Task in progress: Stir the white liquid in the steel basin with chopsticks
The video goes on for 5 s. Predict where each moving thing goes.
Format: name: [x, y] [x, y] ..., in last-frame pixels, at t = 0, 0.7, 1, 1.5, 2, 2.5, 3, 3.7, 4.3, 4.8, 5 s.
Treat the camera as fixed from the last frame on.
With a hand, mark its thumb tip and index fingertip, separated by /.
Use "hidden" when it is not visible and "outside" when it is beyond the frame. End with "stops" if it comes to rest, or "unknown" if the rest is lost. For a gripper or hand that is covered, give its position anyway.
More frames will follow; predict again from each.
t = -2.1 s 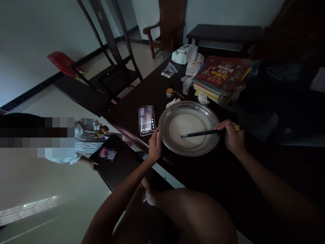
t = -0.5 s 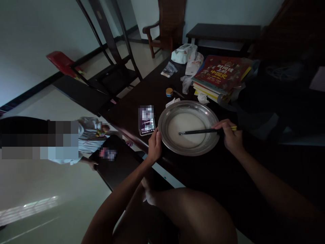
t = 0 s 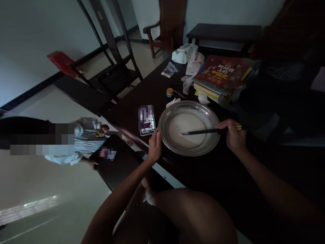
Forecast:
left hand: [159, 132]/[164, 127] [159, 131]/[164, 126] [160, 131]/[163, 126] [160, 131]/[164, 126] [160, 131]/[161, 139] [160, 132]/[159, 135] [158, 130]/[159, 136] [159, 132]/[163, 139] stops

